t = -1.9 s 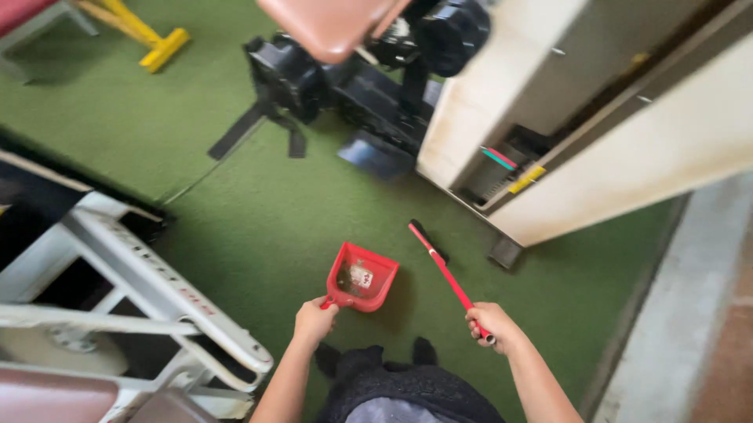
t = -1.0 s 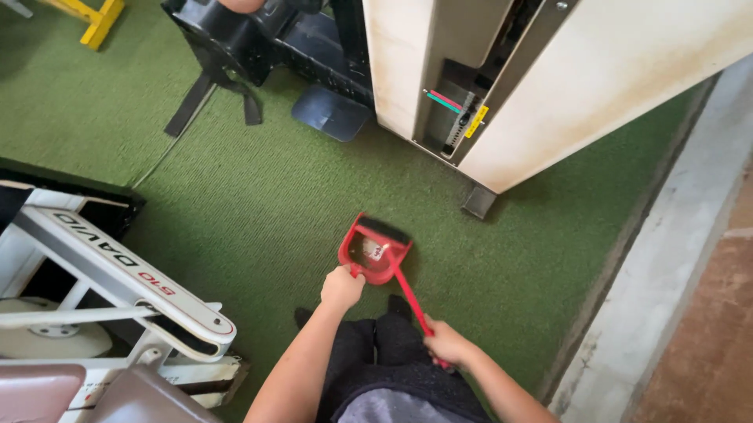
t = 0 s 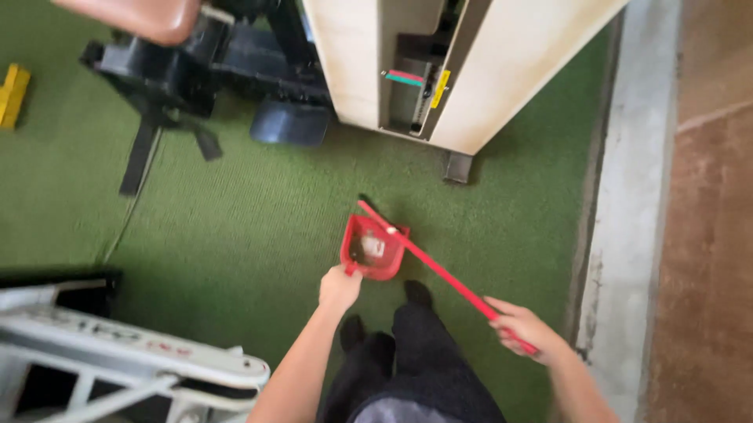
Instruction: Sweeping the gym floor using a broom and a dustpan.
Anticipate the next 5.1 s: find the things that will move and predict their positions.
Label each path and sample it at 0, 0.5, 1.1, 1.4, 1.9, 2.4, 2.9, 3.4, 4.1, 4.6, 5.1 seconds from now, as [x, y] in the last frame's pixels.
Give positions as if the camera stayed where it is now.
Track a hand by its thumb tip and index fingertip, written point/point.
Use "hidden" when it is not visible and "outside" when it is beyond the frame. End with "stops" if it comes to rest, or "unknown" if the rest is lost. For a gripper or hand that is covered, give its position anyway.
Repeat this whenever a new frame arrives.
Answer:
red long-handled dustpan: [374, 247] [361, 271] [370, 282] [408, 293] [449, 307] [516, 325] [527, 336] [511, 307] [504, 300] [488, 267] [493, 264]
red broom with black bristles: [435, 268] [466, 293] [444, 338] [537, 353] [462, 363] [581, 398] [555, 394] [590, 349] [579, 329] [523, 309] [539, 285]
left hand: [357, 270]/[353, 272] [342, 297]/[338, 292] [348, 301]/[345, 298] [384, 319]/[383, 305] [435, 322]/[428, 317] [489, 340]/[481, 332] [502, 348]/[494, 340] [490, 329]/[481, 316] [474, 321]/[468, 311] [479, 282]/[472, 281] [483, 286]/[466, 266]
right hand: [494, 326]/[485, 300] [454, 333]/[454, 335] outside/[481, 399] [534, 414]/[535, 400] outside/[469, 406] outside outside [576, 391]/[572, 383] [611, 398]/[601, 364] [534, 363]/[526, 342] [558, 340]/[547, 319]

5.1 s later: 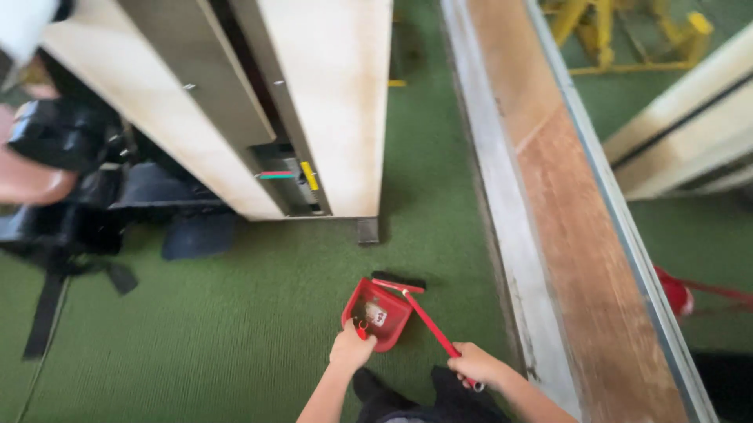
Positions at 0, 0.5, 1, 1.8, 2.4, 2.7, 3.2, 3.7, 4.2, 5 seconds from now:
red long-handled dustpan: [376, 314] [395, 325] [416, 330] [444, 333] [419, 325] [416, 329] [371, 326] [348, 322] [349, 320] [410, 277]
red broom with black bristles: [427, 320] [437, 302] [465, 269] [467, 310] [469, 274] [459, 313] [461, 242] [388, 326] [410, 311] [468, 230]
left hand: [371, 337]/[355, 323] [400, 352]/[373, 344] [407, 357]/[395, 363] [431, 348]/[425, 359] [422, 343]/[413, 354] [414, 344]/[406, 355] [362, 337]/[351, 345] [340, 327]/[342, 340] [352, 335]/[350, 344] [398, 308]/[399, 319]
right hand: [453, 368]/[446, 349] [483, 320]/[483, 318] [519, 264]/[512, 264] [525, 315]/[507, 311] [517, 300]/[511, 298] [523, 326]/[504, 314] [501, 267]/[499, 270] [435, 366]/[433, 364] [441, 359]/[439, 353] [523, 253]/[523, 260]

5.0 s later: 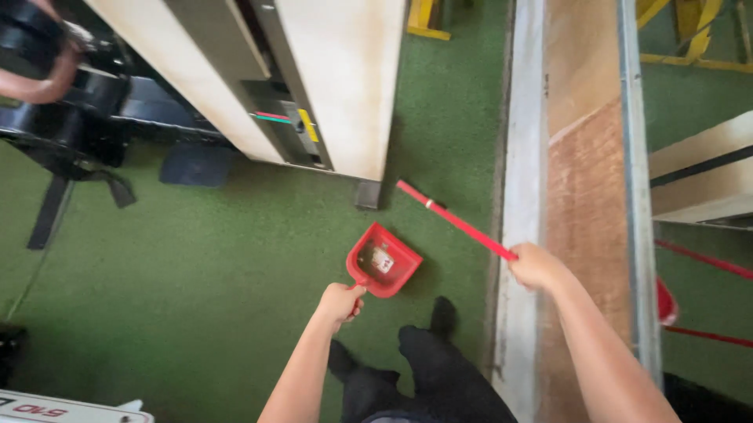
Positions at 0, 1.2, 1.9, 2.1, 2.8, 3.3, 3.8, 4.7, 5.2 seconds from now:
red long-handled dustpan: [384, 260] [435, 223] [421, 232] [404, 239] [365, 252] [394, 237] [431, 184] [437, 161] [438, 163]
red broom with black bristles: [459, 223] [522, 177] [493, 241] [490, 211] [418, 274] [458, 236] [503, 128] [466, 163] [495, 88]
left hand: [363, 289]/[360, 301] [427, 243]/[430, 255] [405, 258]/[406, 272] [373, 268]/[375, 277] [357, 265]/[357, 277] [371, 250]/[370, 262] [403, 216]/[407, 226] [416, 184]/[420, 195] [421, 182]/[425, 195]
right hand: [511, 263]/[510, 270] [576, 210]/[567, 208] [559, 278]/[547, 276] [547, 245]/[540, 245] [462, 325]/[451, 310] [513, 272]/[512, 275] [541, 160]/[536, 166] [508, 205]/[500, 195] [528, 116]/[521, 116]

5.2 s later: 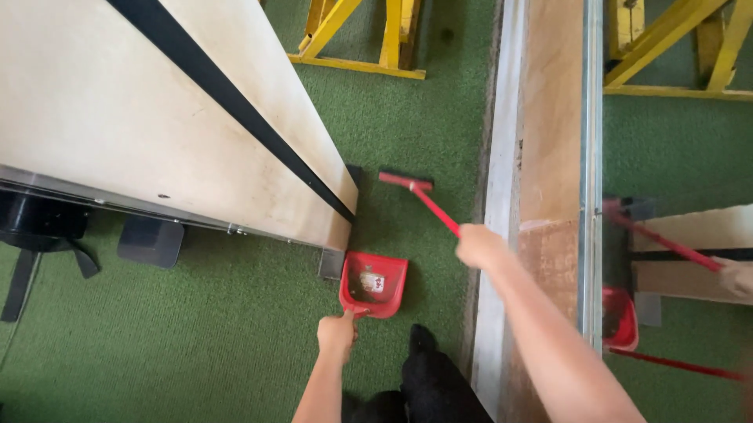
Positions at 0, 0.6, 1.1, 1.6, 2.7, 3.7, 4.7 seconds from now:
red long-handled dustpan: [373, 284] [363, 299] [356, 309] [361, 310] [354, 326] [377, 243] [384, 241]
red broom with black bristles: [432, 207] [394, 323] [422, 287] [427, 344] [395, 362] [430, 166] [413, 253]
left hand: [351, 309]/[354, 326] [358, 312]/[360, 328] [348, 326]/[349, 341] [341, 333]/[340, 348] [344, 332]/[346, 356] [348, 271]/[356, 285] [369, 260]/[377, 275]
right hand: [467, 247]/[463, 241] [442, 394]/[439, 381] [442, 357]/[443, 342] outside/[478, 404] [438, 418]/[438, 408] [463, 216]/[465, 217] [459, 296]/[450, 290]

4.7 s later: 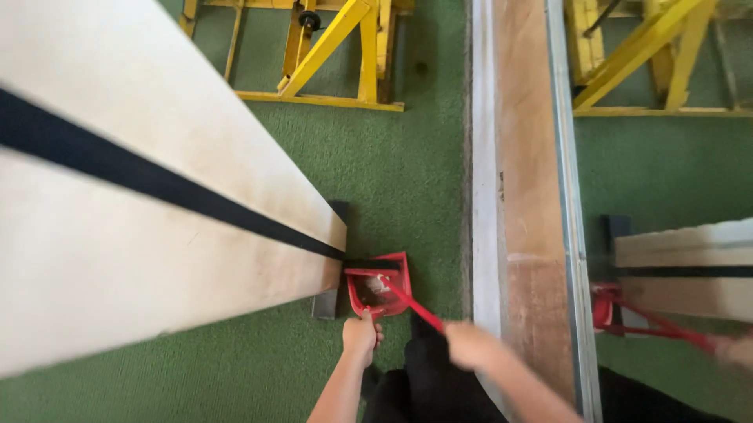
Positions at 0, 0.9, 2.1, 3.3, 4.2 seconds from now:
red long-handled dustpan: [379, 287] [374, 309] [379, 294] [385, 202] [381, 221]
red broom with black bristles: [409, 301] [418, 324] [425, 324] [458, 141] [454, 201]
left hand: [366, 308]/[375, 323] [365, 335]/[370, 345] [372, 319]/[374, 329] [381, 225]/[385, 241] [379, 232]/[383, 247]
right hand: [459, 344]/[450, 336] [484, 368]/[477, 358] [479, 381]/[471, 371] [479, 176]/[480, 176] [487, 258]/[482, 245]

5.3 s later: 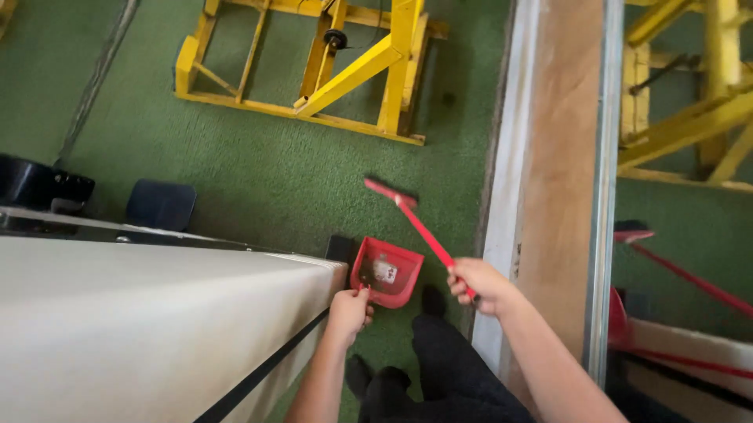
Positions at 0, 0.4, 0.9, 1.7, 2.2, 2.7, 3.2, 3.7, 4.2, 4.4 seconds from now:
red long-handled dustpan: [386, 273] [385, 240] [383, 240] [369, 250] [370, 259] [365, 237] [364, 208] [366, 203] [360, 204] [359, 204]
red broom with black bristles: [422, 230] [425, 164] [421, 239] [416, 252] [401, 253] [385, 226] [368, 168] [381, 160] [386, 162] [383, 147]
left hand: [366, 288]/[371, 300] [374, 267]/[382, 275] [384, 251]/[390, 265] [381, 253]/[388, 265] [380, 263]/[380, 276] [365, 255]/[368, 263] [371, 227]/[380, 233] [382, 216]/[391, 220] [375, 204]/[383, 207] [373, 201]/[381, 205]
right hand: [450, 270]/[454, 271] [447, 191]/[442, 191] [466, 268]/[454, 258] [448, 278]/[440, 276] [420, 268]/[426, 269] [406, 235]/[412, 238] [390, 161]/[397, 161] [403, 149]/[411, 147] [428, 148]/[438, 150] [412, 124]/[426, 115]

